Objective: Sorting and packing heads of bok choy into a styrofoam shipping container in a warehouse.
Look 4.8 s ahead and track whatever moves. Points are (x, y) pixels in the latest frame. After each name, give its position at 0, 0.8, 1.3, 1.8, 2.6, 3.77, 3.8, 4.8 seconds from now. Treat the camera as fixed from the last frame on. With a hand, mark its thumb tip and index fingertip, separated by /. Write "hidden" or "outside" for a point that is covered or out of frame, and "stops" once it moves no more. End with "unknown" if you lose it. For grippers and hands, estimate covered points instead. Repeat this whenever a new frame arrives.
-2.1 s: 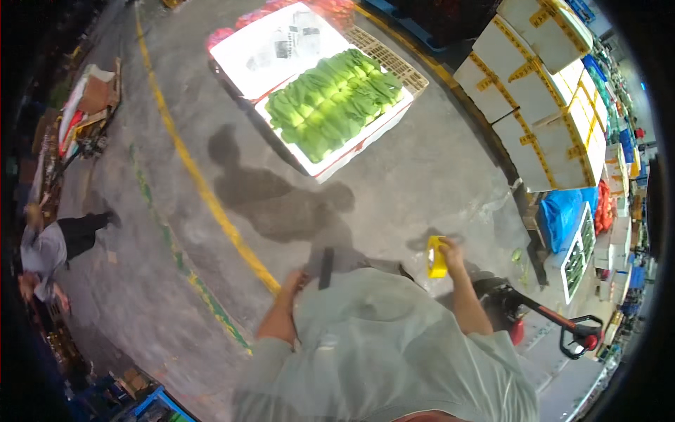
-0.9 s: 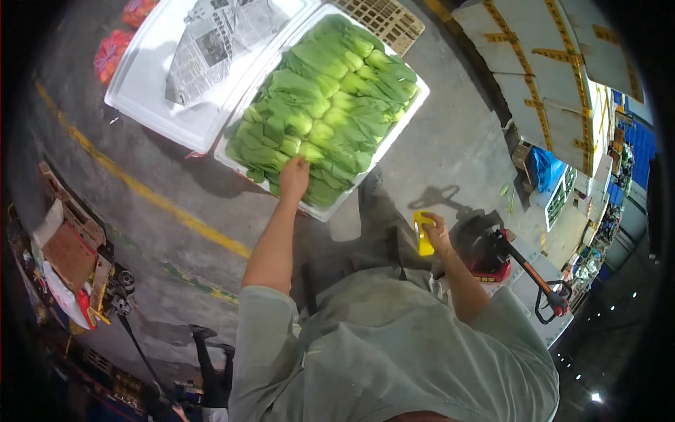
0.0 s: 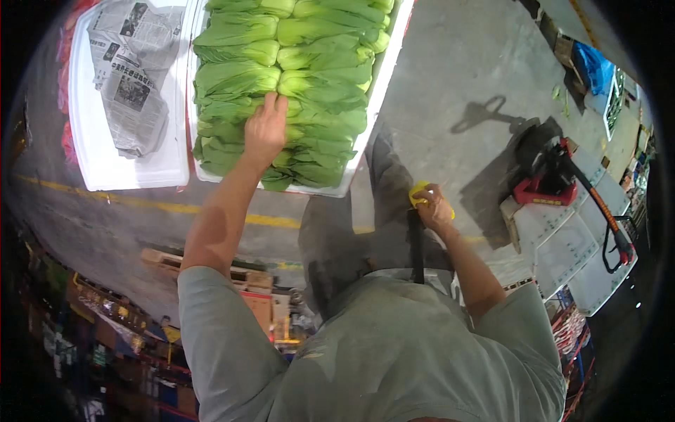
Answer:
yellow tape roll: (430, 200) (398, 228) (399, 220) (397, 222) (411, 204) (492, 155) (493, 156) hidden
bok choy head: (245, 110) (245, 110) (246, 110) (296, 124) (231, 175) hidden hidden hidden
left hand: (283, 124)/(281, 103) (290, 124)/(283, 100) (282, 126)/(275, 101) (243, 137)/(251, 121) (221, 192)/(247, 157) (591, 84)/(573, 38) (594, 75)/(573, 30) unknown
right hand: (419, 205)/(416, 197) (387, 227)/(385, 222) (383, 220)/(382, 214) (382, 220)/(380, 213) (397, 209)/(394, 198) (487, 151)/(486, 142) (486, 154)/(484, 143) unknown

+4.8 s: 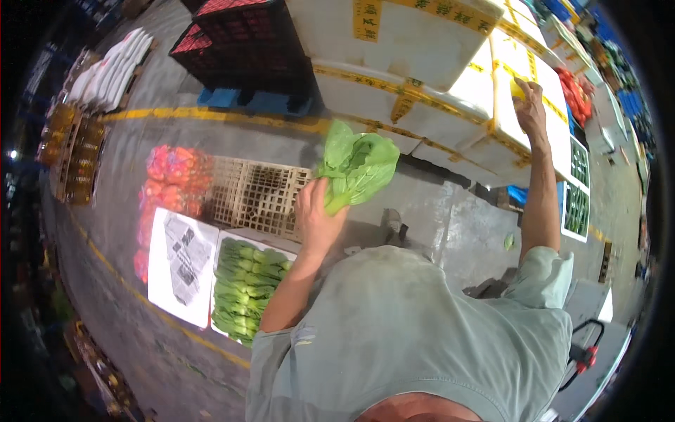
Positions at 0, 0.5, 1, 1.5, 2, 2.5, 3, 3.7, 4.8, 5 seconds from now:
yellow tape roll: (521, 93) (505, 100) stops
bok choy head: (354, 169) (365, 170) (362, 150) (362, 150) (372, 141) (354, 142) (310, 173) (324, 159) (333, 160) (323, 167)
loose bok choy leaves: hidden hidden hidden hidden hidden hidden (353, 140) (350, 127) (359, 131) (356, 130)
left hand: (345, 206)/(327, 180) (367, 202)/(339, 190) (356, 179)/(357, 168) (365, 180)/(346, 168) (310, 202)/(308, 189) (358, 182)/(354, 171) (337, 189)/(326, 183) (356, 192)/(341, 169) (362, 175)/(349, 160) (356, 177)/(339, 172)
right hand: (516, 97)/(516, 80) (490, 102)/(486, 80) (436, 147)/(431, 123) (366, 173)/(356, 158) (369, 150)/(355, 151) (360, 166)/(348, 164) (362, 176)/(357, 175) (372, 158)/(359, 166) (368, 172)/(363, 154) (363, 169)/(357, 156)

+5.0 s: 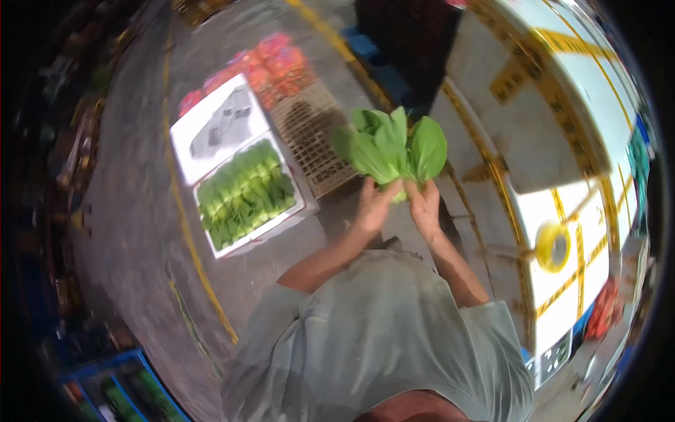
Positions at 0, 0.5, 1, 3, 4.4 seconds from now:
bok choy head: (380, 153) (308, 167) (246, 157) (240, 151) (218, 137)
loose bok choy leaves: (427, 151) (355, 152) (283, 129) (247, 132) (239, 113)
left hand: (395, 182)/(387, 169) (343, 177)/(334, 168) (270, 159)/(280, 150) (267, 143)/(265, 142) (239, 134)/(240, 143)
right hand: (405, 182)/(410, 170) (359, 172)/(358, 168) (302, 148)/(302, 139) (265, 133)/(266, 140) (254, 114)/(257, 113)

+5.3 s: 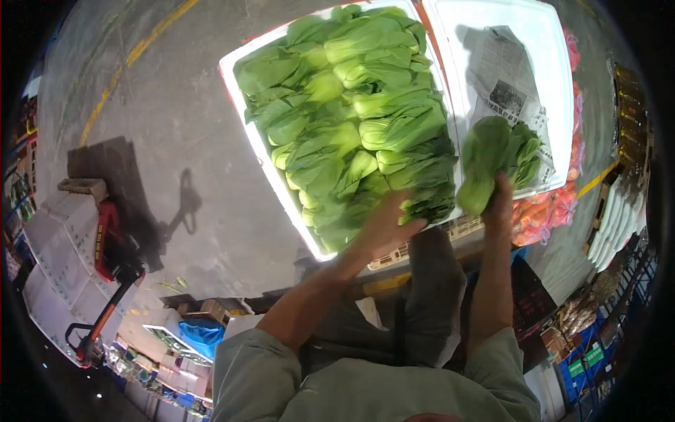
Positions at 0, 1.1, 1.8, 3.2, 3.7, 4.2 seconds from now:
bok choy head: (483, 164) (485, 102) stops
bok choy head: hidden (314, 92) (358, 138) (254, 208) (271, 220) (261, 204)
bok choy head: hidden (280, 65) (280, 65) (285, 66) (281, 47) (350, 108)
left hand: (422, 229)/(409, 197) (326, 254)/(323, 243) (331, 208)/(333, 191) (266, 231)/(282, 208) (284, 243)/(294, 225) (278, 227)/(292, 204)
right hand: (495, 173)/(486, 161) (358, 99)/(344, 70) (384, 152)/(357, 144) (326, 76)/(310, 48) (324, 54)/(308, 30) (352, 130)/(360, 119)

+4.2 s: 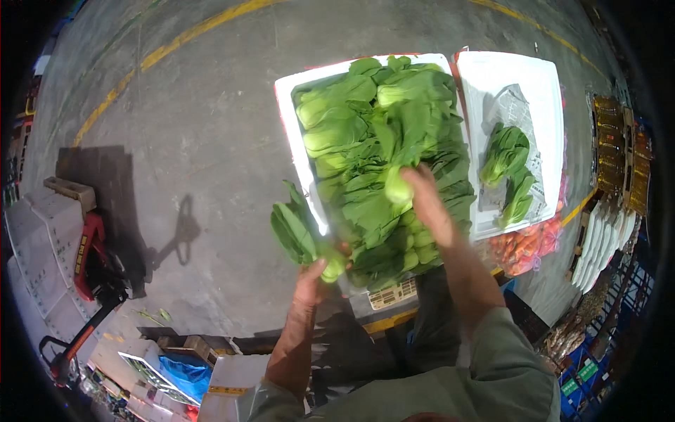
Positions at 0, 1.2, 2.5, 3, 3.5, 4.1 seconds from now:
bok choy head: (304, 234) hidden (280, 214) (298, 199) (318, 215) (294, 223)
bok choy head: (403, 150) (303, 254) (318, 198) (283, 223) (283, 219) (256, 240)
right hand: (404, 170)/(402, 161) (382, 329)/(410, 298) (328, 232)/(338, 210) (311, 256)/(319, 232) (309, 261)/(313, 239) (361, 188)/(369, 169)

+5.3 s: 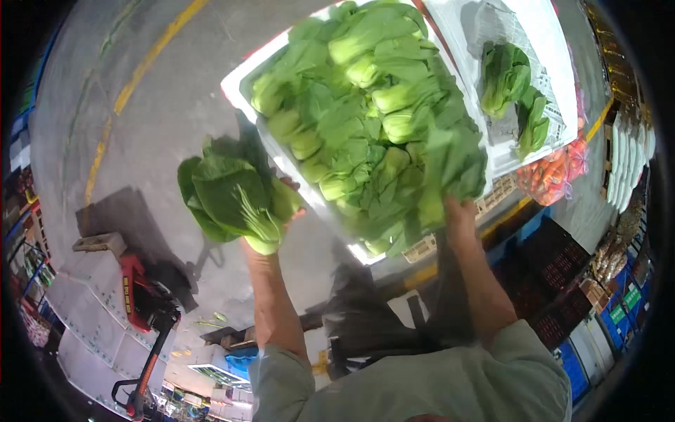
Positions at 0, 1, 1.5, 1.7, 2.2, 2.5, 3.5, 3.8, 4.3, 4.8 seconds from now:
bok choy head: (269, 177) (297, 74) (300, 70) (295, 61) (297, 65) (318, 67) (313, 74) stops
bok choy head: (229, 200) (337, 104) (341, 105) (341, 105) (341, 105) (341, 105) (341, 105) (341, 105) (352, 129) (356, 178)
bok choy head: (446, 174) (416, 202) (413, 203) (406, 200) (407, 197) (407, 198) (389, 216) (389, 216) hidden hidden
left hand: (236, 203)/(270, 173) (311, 124)/(258, 111) (314, 112)/(265, 93) (293, 102)/(269, 76) (294, 96)/(273, 81) (339, 121)/(289, 73) (310, 150)/(269, 124) (341, 174)/(316, 151) (355, 173)/(327, 146) (360, 216)/(333, 194)
right hand: (443, 199)/(441, 190) (414, 231)/(413, 222) (410, 227)/(408, 224) (408, 226)/(405, 220) (409, 221)/(404, 213) (410, 218)/(405, 209) (388, 242)/(383, 234) (421, 222)/(417, 217) (380, 231)/(376, 225) (373, 204)/(367, 189)

